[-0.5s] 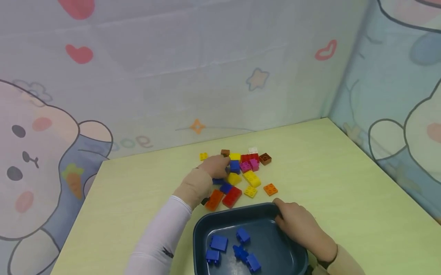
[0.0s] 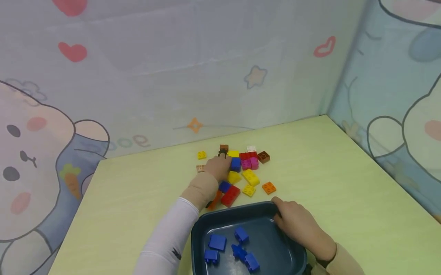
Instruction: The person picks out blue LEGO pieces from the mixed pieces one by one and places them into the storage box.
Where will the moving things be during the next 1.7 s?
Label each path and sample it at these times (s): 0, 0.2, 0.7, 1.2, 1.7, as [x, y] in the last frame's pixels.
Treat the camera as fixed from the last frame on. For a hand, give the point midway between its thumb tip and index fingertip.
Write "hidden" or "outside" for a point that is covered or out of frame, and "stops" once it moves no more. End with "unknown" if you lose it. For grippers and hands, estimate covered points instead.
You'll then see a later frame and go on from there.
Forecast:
blue square LEGO brick: hidden hidden hidden [224, 161] [216, 143]
left hand: [235, 165] [237, 165] [237, 166] [231, 160] [222, 144]

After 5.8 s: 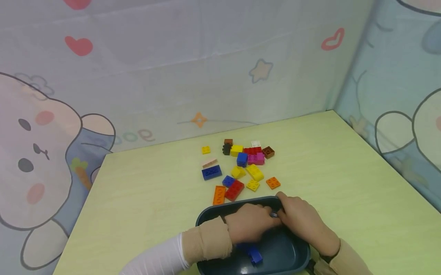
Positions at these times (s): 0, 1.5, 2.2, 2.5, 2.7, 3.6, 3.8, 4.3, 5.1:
long blue LEGO brick: [212, 173] [212, 173] [212, 173] [216, 172] [216, 172] [218, 171] [219, 168] [229, 158] [266, 191]
left hand: [273, 222] [250, 174] [223, 166] [224, 170] [223, 170] [226, 170] [227, 167] [238, 158] [271, 189]

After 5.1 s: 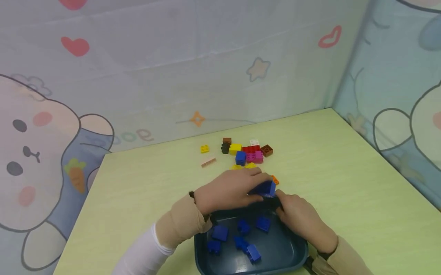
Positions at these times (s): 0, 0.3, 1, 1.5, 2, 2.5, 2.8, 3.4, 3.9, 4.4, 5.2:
long blue LEGO brick: [264, 189] [271, 224] hidden hidden hidden hidden hidden hidden hidden [277, 235] [277, 235]
left hand: [269, 187] [273, 215] [279, 242] [283, 248] [284, 238] [286, 233] [286, 234] [286, 235] [287, 237] [281, 219] [241, 173]

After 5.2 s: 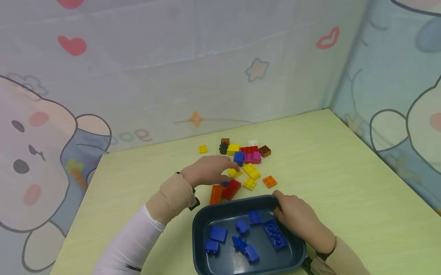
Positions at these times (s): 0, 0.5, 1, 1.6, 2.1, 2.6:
flat blue square LEGO brick: [225, 182] [225, 182] [228, 181] [224, 174] [220, 159] [243, 161]
left hand: [239, 174] [233, 179] [235, 181] [234, 174] [232, 160] [251, 163]

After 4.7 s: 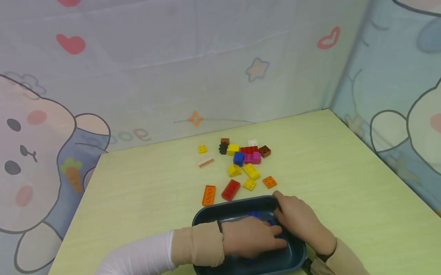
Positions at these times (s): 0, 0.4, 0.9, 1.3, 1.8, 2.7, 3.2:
left hand: [278, 241] [280, 240] [282, 239] [279, 240] [279, 240] [270, 189] [246, 152]

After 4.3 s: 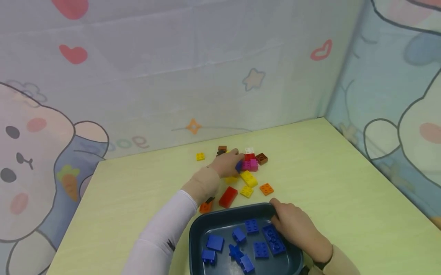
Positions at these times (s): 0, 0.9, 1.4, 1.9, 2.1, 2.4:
tall blue LEGO brick: [239, 167] [237, 166] [231, 165] [217, 146] [216, 144] [220, 154]
left hand: [247, 165] [245, 167] [239, 165] [228, 150] [227, 147] [231, 158]

